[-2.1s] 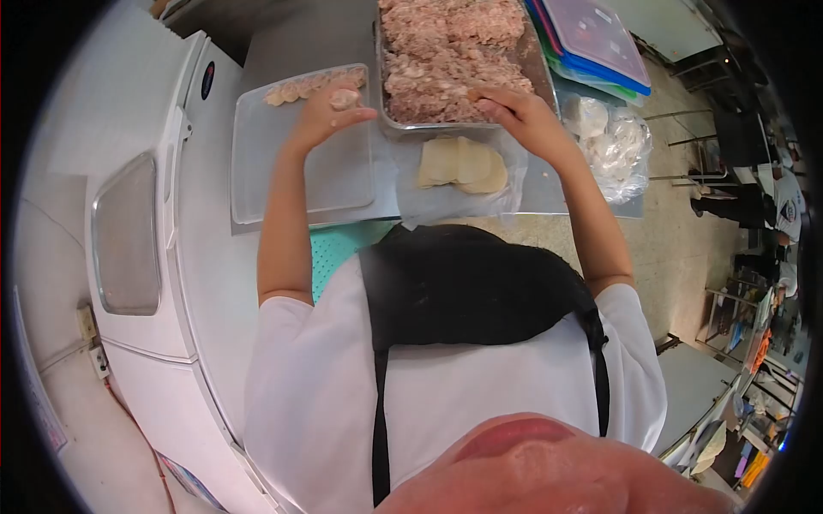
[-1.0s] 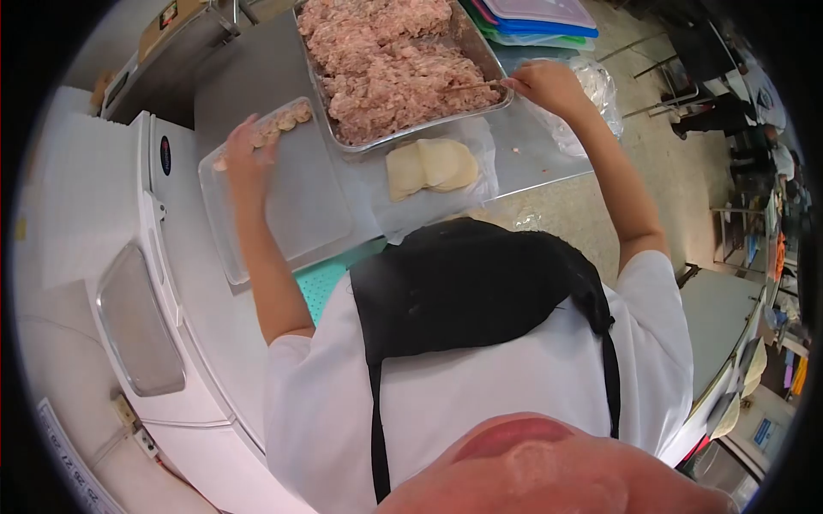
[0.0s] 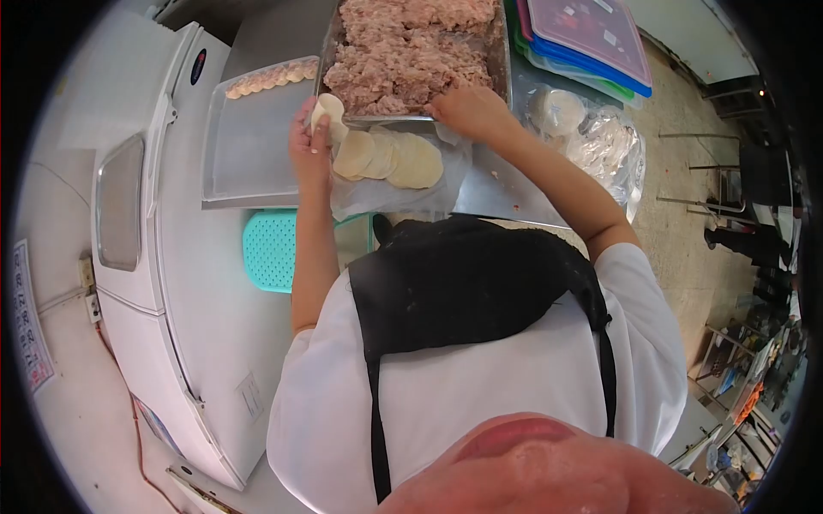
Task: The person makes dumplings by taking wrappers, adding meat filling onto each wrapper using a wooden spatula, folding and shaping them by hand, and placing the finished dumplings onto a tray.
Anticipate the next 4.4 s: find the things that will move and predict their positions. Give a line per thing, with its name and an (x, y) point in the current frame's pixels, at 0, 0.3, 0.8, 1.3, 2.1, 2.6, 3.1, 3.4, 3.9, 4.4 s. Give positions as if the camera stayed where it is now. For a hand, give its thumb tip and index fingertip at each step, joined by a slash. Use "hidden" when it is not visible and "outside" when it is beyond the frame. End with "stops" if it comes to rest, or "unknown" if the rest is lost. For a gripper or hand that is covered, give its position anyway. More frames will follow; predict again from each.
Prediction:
wooden spatula: (424, 109) (409, 103) (382, 94) (400, 86) (432, 39) (444, 68) (463, 36) (459, 63) (432, 72) (412, 84)
round dumpling wrapper: (329, 118) (290, 117) (273, 126) (292, 92) (402, 80) (398, 78) (385, 44) (410, 58) (387, 67) (365, 75)
left hand: (315, 116)/(322, 104) (267, 114)/(271, 100) (276, 120)/(279, 113) (272, 88)/(297, 67) (372, 67)/(404, 62) (334, 59)/(376, 44) (355, 34)/(370, 25) (436, 76)/(439, 43) (411, 78)/(392, 62) (391, 92)/(388, 67)
right hand: (435, 111)/(450, 113) (409, 87)/(421, 85) (387, 96)/(405, 97) (402, 95)/(406, 106) (457, 75)/(453, 74) (489, 93)/(485, 81) (497, 50)/(488, 41) (506, 78)/(495, 70) (478, 88)/(469, 72) (462, 108)/(450, 92)

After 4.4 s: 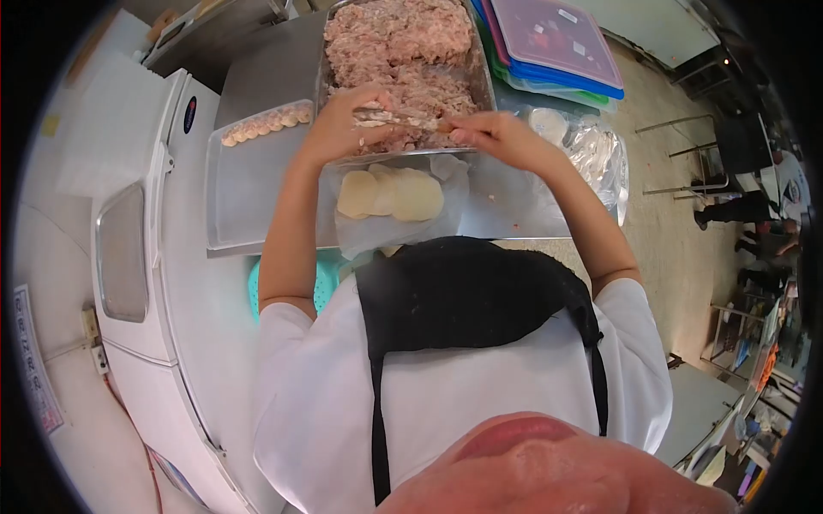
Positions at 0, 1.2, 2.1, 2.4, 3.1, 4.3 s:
wooden spatula: (411, 121) (362, 128) (348, 135) (364, 127) (399, 119) (394, 108)
round dumpling wrapper: (370, 116) (210, 147) (220, 137) (217, 141) stops
round dumpling wrapper: hidden (351, 194) (351, 194) (351, 194) (358, 195) (337, 139)
left hand: (393, 130)/(387, 107) (213, 150)/(201, 133) (223, 143)/(218, 125) (223, 150)/(217, 132) (356, 201)/(355, 190) (322, 128)/(328, 129)
right hand: (460, 139)/(447, 126) (387, 159)/(394, 151) (367, 162)/(376, 153) (380, 150)/(387, 132) (426, 109)/(441, 106) (415, 115)/(414, 125)

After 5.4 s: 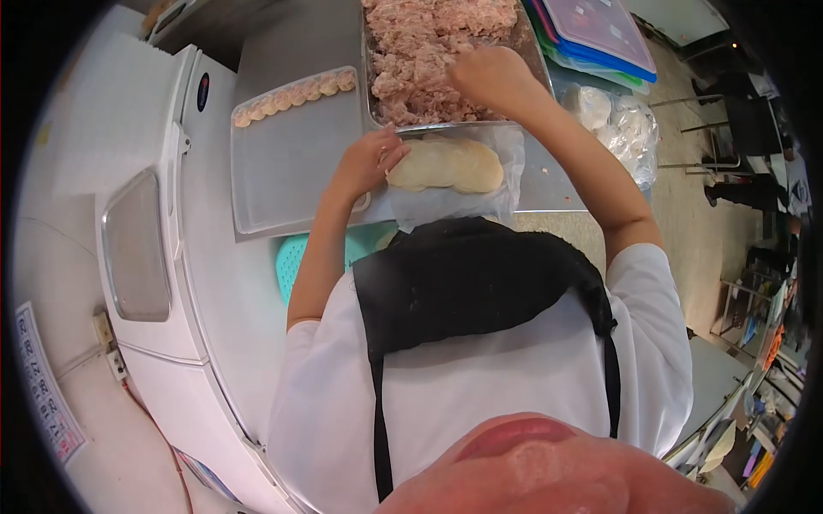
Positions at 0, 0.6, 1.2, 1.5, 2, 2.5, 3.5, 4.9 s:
wooden spatula: (444, 80) (483, 72) (481, 69) (487, 67) (534, 75) (510, 70) (508, 82) (515, 95)
round dumpling wrapper: (396, 161) (428, 74) (430, 67) (437, 67) (484, 63) (448, 84) (454, 89) (433, 74)
left hand: (404, 150)/(400, 146) (421, 53)/(422, 47) (387, 42)/(421, 34) (391, 29)/(427, 28) (509, 75)/(501, 33) (471, 93)/(452, 74) (484, 99)/(452, 76) (456, 97)/(450, 60)
right hand: (464, 80)/(470, 78) (505, 82)/(497, 94) (524, 92)/(517, 74) (536, 91)/(523, 70) (568, 86)/(548, 86) (547, 78)/(536, 64) (545, 98)/(537, 86) (553, 124)/(549, 111)

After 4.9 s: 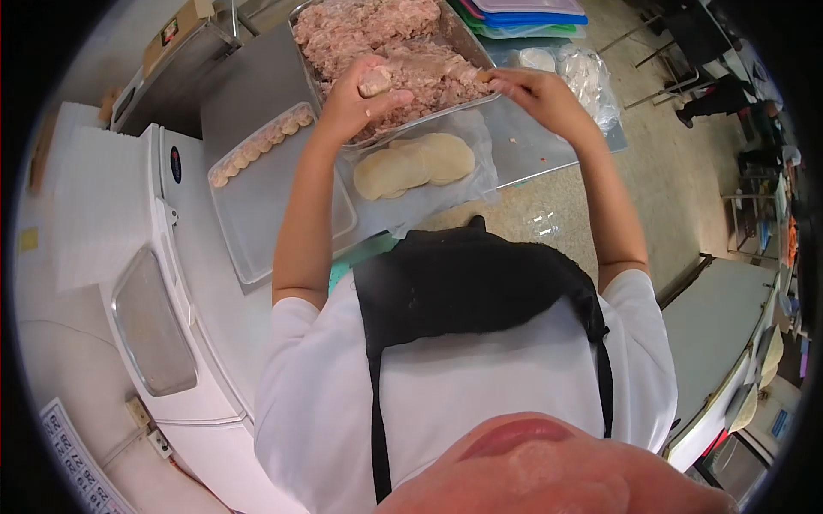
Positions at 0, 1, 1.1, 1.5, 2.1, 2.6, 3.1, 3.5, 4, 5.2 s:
wooden spatula: (453, 75) (423, 95) (412, 95) (405, 83) (468, 92) (458, 84) (451, 77) (458, 67) (409, 85) (403, 72)
round dumpling wrapper: (374, 82) (374, 98) (373, 101) (330, 115) (303, 125) (303, 124) (310, 123) stops
round dumpling wrapper: hidden hidden hidden (378, 176) (378, 176) (378, 176) (397, 171) (372, 175) (386, 155) (366, 67)
left hand: (401, 95)/(385, 64) (405, 110)/(394, 81) (399, 111)/(384, 90) (349, 128)/(333, 108) (312, 128)/(284, 108) (306, 132)/(289, 109) (402, 145)/(396, 134) (415, 163)/(406, 156) (379, 134)/(385, 129) (307, 73)/(342, 53)
right hand: (496, 88)/(489, 79) (473, 106)/(466, 95) (467, 104)/(460, 91) (457, 94)/(454, 80) (497, 107)/(488, 103) (497, 82)/(500, 81) (469, 68)/(475, 68) (490, 60)/(497, 60) (439, 73)/(445, 70) (430, 83)/(426, 76)

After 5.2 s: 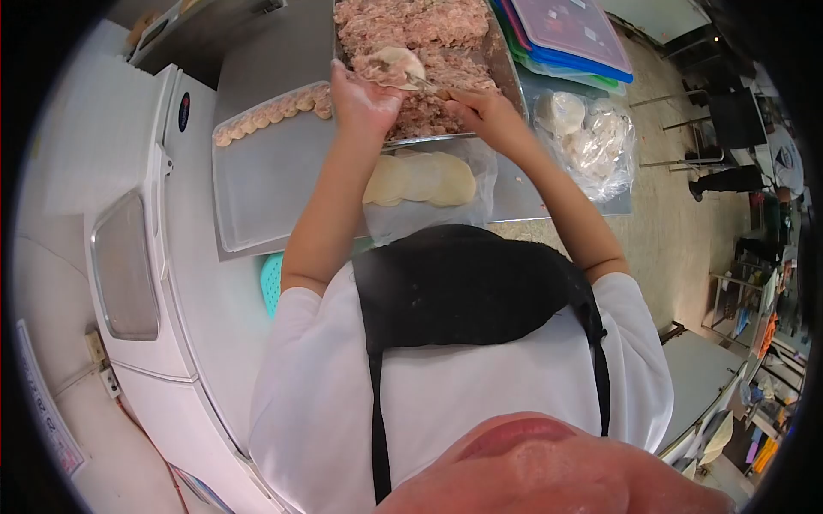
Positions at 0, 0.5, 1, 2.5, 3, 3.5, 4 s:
wooden spatula: (431, 87) (444, 79) (498, 87) (473, 101) (473, 100) (410, 116) (345, 134)
round dumpling wrapper: (396, 68) (394, 78) (429, 81) (424, 93) (392, 90) (358, 109) (308, 122)
left hand: (334, 62)/(376, 49) (338, 61)/(387, 51) (467, 86)/(450, 40) (465, 111)/(454, 84) (425, 109)/(410, 81) (378, 127)/(362, 88) (329, 145)/(319, 110)
right hand: (454, 106)/(452, 96) (496, 103)/(486, 87) (535, 95)/(515, 97) (528, 120)/(514, 111) (507, 117)/(501, 106) (456, 140)/(454, 118) (391, 157)/(391, 137)

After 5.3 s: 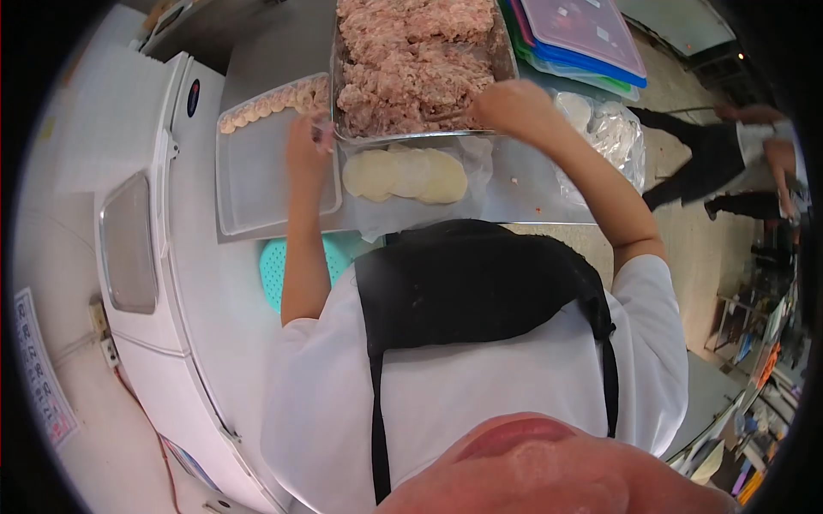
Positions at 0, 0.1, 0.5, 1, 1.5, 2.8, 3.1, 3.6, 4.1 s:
wooden spatula: (453, 113) (451, 100) (452, 111) (457, 111) (454, 121) (441, 80) (480, 86) (472, 84) (464, 93)
round dumpling wrapper: (366, 175) (366, 175) (379, 164) (410, 153) (411, 130) (386, 77) (352, 80) (394, 96) (412, 97)
left hand: (334, 127)/(324, 114) (366, 154)/(354, 138) (384, 173)/(372, 166) (407, 152)/(403, 150) (402, 126)/(411, 119) (322, 59)/(374, 49) (315, 73)/(337, 66) (423, 106)/(400, 67) (434, 107)/(415, 79)
right hand: (476, 113)/(493, 114) (482, 99)/(494, 97) (473, 108)/(484, 110) (487, 100)/(499, 101) (479, 118)/(489, 123) (486, 92)/(476, 80) (510, 84)/(518, 85) (510, 92)/(501, 95) (512, 95)/(500, 86)

